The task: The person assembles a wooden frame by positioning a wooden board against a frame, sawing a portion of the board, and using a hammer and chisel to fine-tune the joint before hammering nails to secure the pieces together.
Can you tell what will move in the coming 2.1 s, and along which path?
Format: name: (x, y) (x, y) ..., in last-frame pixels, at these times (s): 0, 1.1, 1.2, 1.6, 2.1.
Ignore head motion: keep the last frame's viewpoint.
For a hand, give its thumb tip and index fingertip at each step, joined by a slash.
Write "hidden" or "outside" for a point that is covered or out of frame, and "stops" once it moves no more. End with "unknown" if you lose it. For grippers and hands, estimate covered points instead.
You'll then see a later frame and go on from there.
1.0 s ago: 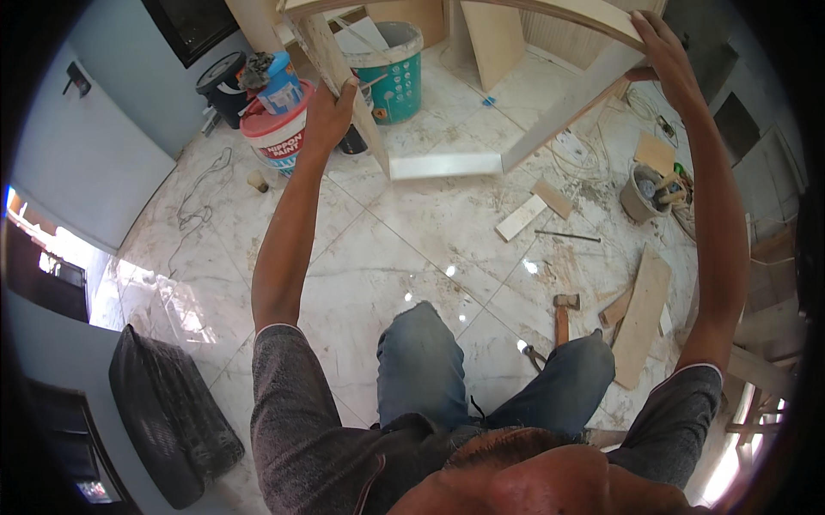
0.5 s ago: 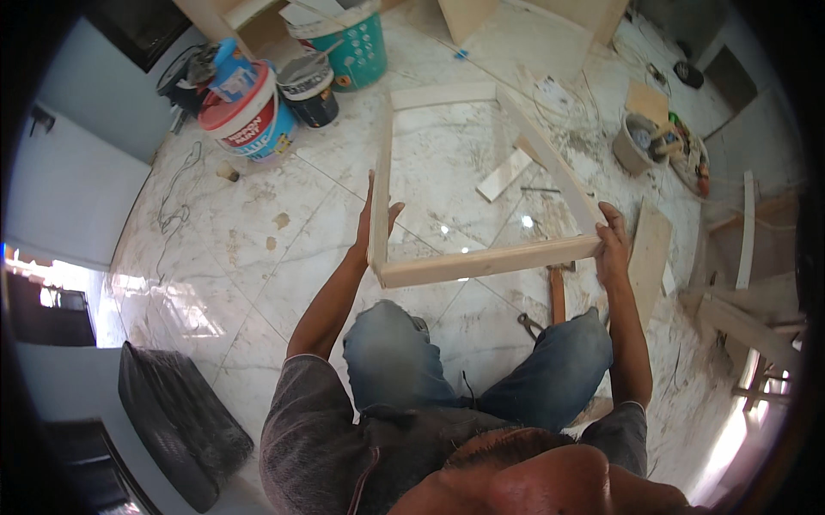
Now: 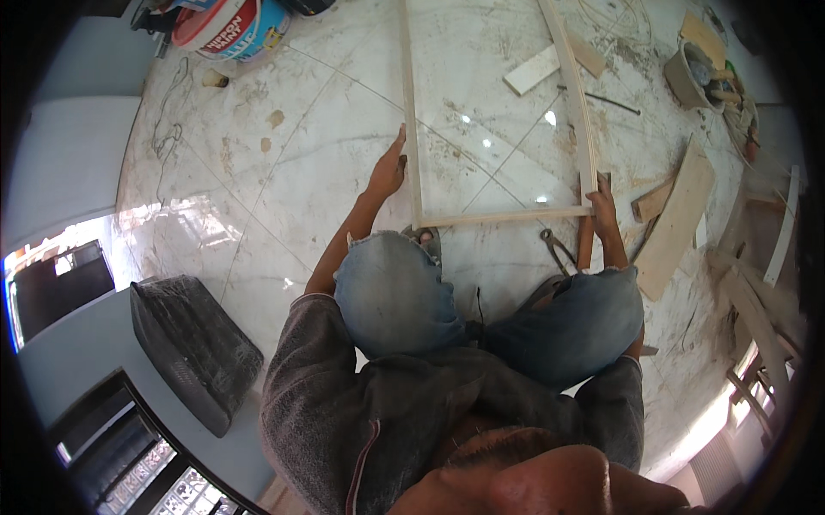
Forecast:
rectangular wooden frame: (494, 97) (489, 101) (485, 97) outside hidden
left hand: (402, 157)/(399, 125) (411, 186)/(412, 182) (403, 185)/(405, 178) (396, 175)/(383, 139) unknown
right hand: (590, 196)/(590, 172) (574, 194)/(581, 175) (571, 193)/(573, 174) (625, 182)/(630, 151) unknown

